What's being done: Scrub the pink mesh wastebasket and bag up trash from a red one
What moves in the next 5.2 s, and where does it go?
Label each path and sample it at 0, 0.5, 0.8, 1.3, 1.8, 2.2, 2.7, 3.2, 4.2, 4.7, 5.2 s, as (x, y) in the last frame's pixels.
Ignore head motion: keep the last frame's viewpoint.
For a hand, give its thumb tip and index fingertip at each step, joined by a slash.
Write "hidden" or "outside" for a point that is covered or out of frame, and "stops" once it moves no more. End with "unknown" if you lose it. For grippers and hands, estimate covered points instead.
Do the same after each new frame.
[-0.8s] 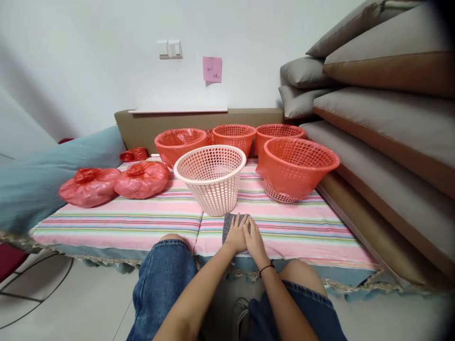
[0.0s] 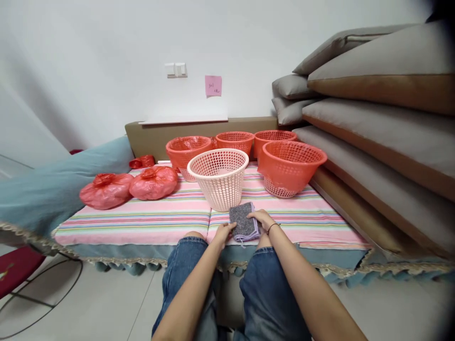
pink mesh wastebasket: (220, 178) (220, 178) (220, 178) (219, 178) (229, 197) (239, 210) (236, 214) (241, 216) (242, 217) (246, 210) (241, 212)
gray cleaning cloth with purple trim: (243, 223) (235, 224) (231, 252) (250, 236) (292, 228) (286, 191) (290, 191) (269, 172) (243, 168) (266, 168) (227, 165)
left hand: (241, 221)/(239, 224) (228, 222)/(232, 220) (227, 240)/(232, 235) (214, 190)/(214, 184) (227, 229)/(230, 228) (227, 249)/(232, 242) (198, 200)/(198, 185) (208, 209)/(212, 190) (211, 204)/(217, 184) (213, 210)/(212, 195) (209, 194)/(220, 176)
right hand: (246, 206)/(246, 209) (258, 230)/(263, 210) (250, 256)/(235, 251) (257, 229)/(257, 222) (297, 224)/(303, 220) (279, 198)/(287, 185) (286, 197)/(290, 187) (259, 176)/(262, 161) (235, 173)/(229, 162) (259, 169)/(259, 156) (220, 174)/(209, 165)

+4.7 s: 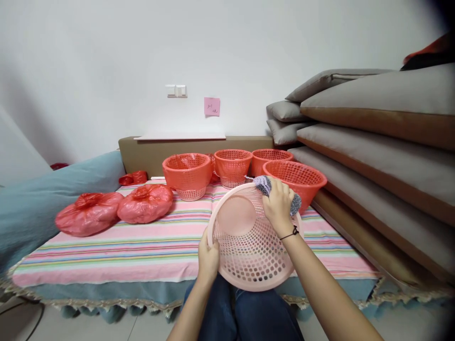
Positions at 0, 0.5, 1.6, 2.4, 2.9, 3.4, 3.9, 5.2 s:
pink mesh wastebasket: (251, 235) (247, 238) (251, 243) (240, 235) (250, 243) (249, 234) (243, 238) (238, 235)
gray cleaning cloth with purple trim: (277, 193) (236, 190) (254, 195) (269, 197) (248, 197) (277, 198) (261, 202) (271, 200)
left hand: (218, 239)/(216, 221) (216, 222)/(227, 201) (219, 226)/(223, 210) (204, 234)/(206, 212) (218, 233)/(221, 212) (221, 243)/(213, 227) (213, 238)/(220, 214) (200, 232)/(205, 214)
right hand: (268, 193)/(267, 179) (228, 199)/(216, 189) (245, 195)/(236, 184) (264, 198)/(264, 183) (239, 198)/(228, 193) (273, 198)/(270, 184) (258, 204)/(248, 193) (266, 200)/(270, 188)

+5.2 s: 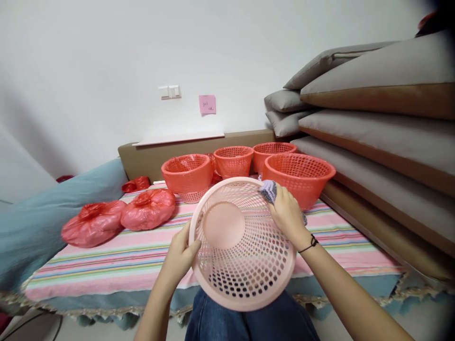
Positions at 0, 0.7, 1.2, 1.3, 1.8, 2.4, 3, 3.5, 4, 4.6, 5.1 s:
pink mesh wastebasket: (240, 241) (250, 248) (250, 234) (253, 232) (242, 245) (249, 246) (241, 242) (245, 243) (244, 242) (247, 240) (251, 239)
gray cleaning cloth with purple trim: (275, 198) (251, 187) (275, 187) (281, 188) (279, 207) (264, 203) (286, 212) (276, 201) (271, 202) (246, 212) (278, 201)
left hand: (199, 239)/(205, 218) (218, 225)/(226, 208) (217, 240)/(206, 225) (217, 240)/(208, 225) (216, 223)/(217, 204) (225, 224)/(229, 205) (213, 223)/(215, 206) (221, 241)/(223, 219) (220, 246)/(225, 219) (223, 244)/(228, 217) (227, 257)/(219, 235)
right hand: (269, 198)/(273, 185) (236, 192)/(230, 183) (263, 185)/(263, 176) (269, 186)/(270, 178) (268, 206)/(268, 192) (252, 215)/(251, 192) (284, 203)/(281, 193) (266, 208)/(275, 183) (260, 214)/(262, 190) (241, 229)/(225, 204) (270, 205)/(269, 188)

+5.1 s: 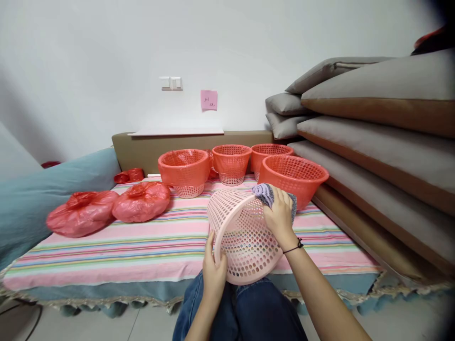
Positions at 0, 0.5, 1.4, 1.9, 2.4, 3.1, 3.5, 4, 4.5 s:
pink mesh wastebasket: (245, 235) (233, 237) (239, 237) (241, 234) (246, 232) (242, 241) (243, 241) (247, 241) (246, 239)
gray cleaning cloth with purple trim: (274, 200) (273, 216) (267, 202) (236, 208) (261, 197) (271, 206) (270, 205) (238, 215) (279, 205)
left hand: (221, 251)/(214, 230) (203, 234)/(199, 219) (207, 247)/(214, 219) (210, 243)/(219, 216) (217, 250)/(212, 234) (211, 249)/(213, 227) (214, 248)/(218, 224) (215, 248)/(221, 224) (218, 256)/(215, 231)
right hand: (267, 203)/(266, 186) (272, 210)/(275, 203) (254, 214)/(259, 190) (230, 224)/(209, 206) (253, 199)/(244, 185) (260, 213)/(253, 188) (259, 217)/(255, 192) (232, 231)/(210, 214) (277, 208)/(278, 193)

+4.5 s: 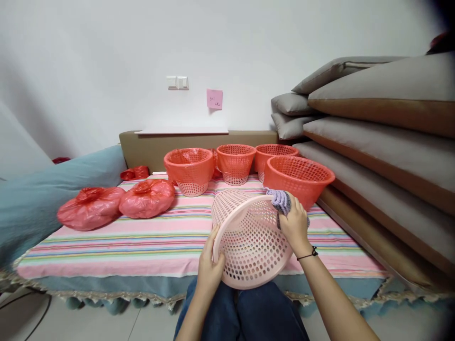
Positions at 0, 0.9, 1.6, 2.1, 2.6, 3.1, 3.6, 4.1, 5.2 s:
pink mesh wastebasket: (250, 238) (252, 239) (251, 237) (240, 241) (250, 240) (250, 239) (245, 244) (251, 246) (253, 248)
gray cleaning cloth with purple trim: (284, 206) (248, 211) (289, 210) (284, 233) (247, 209) (282, 209) (280, 215) (255, 211) (264, 210)
left hand: (222, 254)/(219, 229) (219, 249)/(225, 223) (221, 254)/(213, 232) (204, 253)/(205, 231) (219, 237)/(234, 213) (218, 250)/(216, 227) (209, 255)/(212, 232) (212, 253)/(215, 225) (213, 248)/(227, 220)
right hand: (282, 208)/(283, 193) (238, 223)/(224, 207) (287, 209)/(293, 198) (282, 222)/(285, 215) (236, 223)/(219, 208) (280, 213)/(284, 198) (280, 219)/(280, 201) (248, 212)/(237, 202) (258, 211)/(247, 200)

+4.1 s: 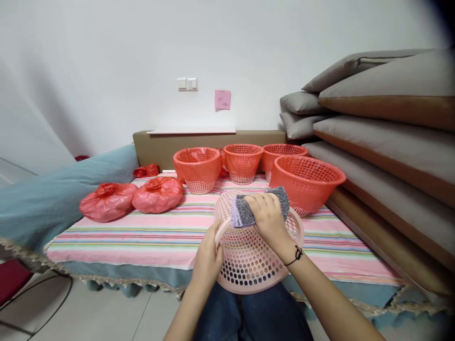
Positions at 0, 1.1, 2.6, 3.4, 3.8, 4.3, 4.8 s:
pink mesh wastebasket: (255, 242) (257, 243) (251, 243) (244, 243) (238, 244) (248, 234) (249, 214)
gray cleaning cloth with purple trim: (259, 207) (268, 207) (279, 211) (293, 241) (288, 256) (299, 269) (328, 308)
left hand: (217, 246)/(220, 220) (218, 241)/(232, 216) (217, 238)/(233, 215) (207, 241)/(216, 220) (205, 255)/(199, 238) (227, 261)/(222, 254) (226, 242)/(219, 234)
right hand: (252, 208)/(242, 198) (262, 208)/(252, 197) (283, 217)/(276, 200) (286, 234)/(295, 225) (284, 243)/(291, 240) (293, 247)/(294, 244) (331, 283)/(327, 284)

